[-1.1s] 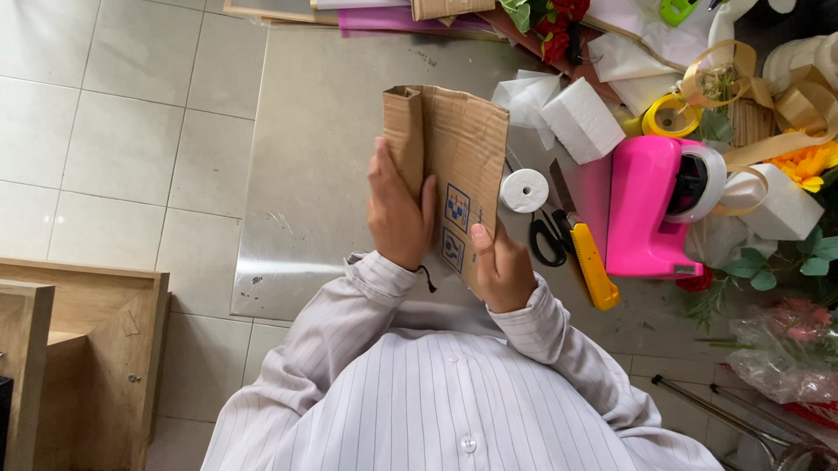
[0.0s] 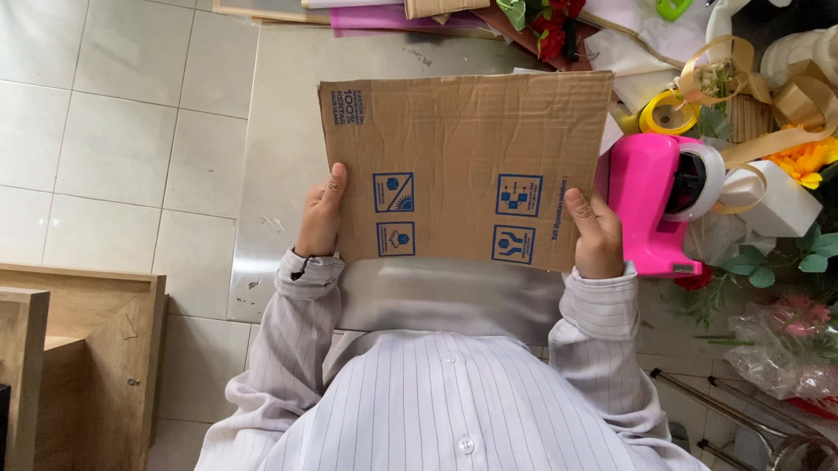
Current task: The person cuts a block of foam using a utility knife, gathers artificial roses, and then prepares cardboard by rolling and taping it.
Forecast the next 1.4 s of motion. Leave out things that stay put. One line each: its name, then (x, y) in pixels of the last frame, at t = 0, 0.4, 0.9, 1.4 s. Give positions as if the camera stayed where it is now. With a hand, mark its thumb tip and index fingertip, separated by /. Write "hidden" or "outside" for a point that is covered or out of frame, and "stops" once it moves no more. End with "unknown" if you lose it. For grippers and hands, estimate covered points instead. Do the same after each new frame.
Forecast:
brown cardboard sheet with blue print: (461, 167) (437, 183) (370, 196) (422, 183)
white round tape roll: (531, 190) (531, 190) (531, 190) (552, 209)
left hand: (344, 163)/(372, 186) (385, 193)/(377, 172) (302, 217)/(306, 209) (456, 241)/(418, 173)
right hand: (572, 197)/(562, 176) (517, 210)/(522, 196) (531, 199)/(524, 182) (513, 252)/(536, 190)

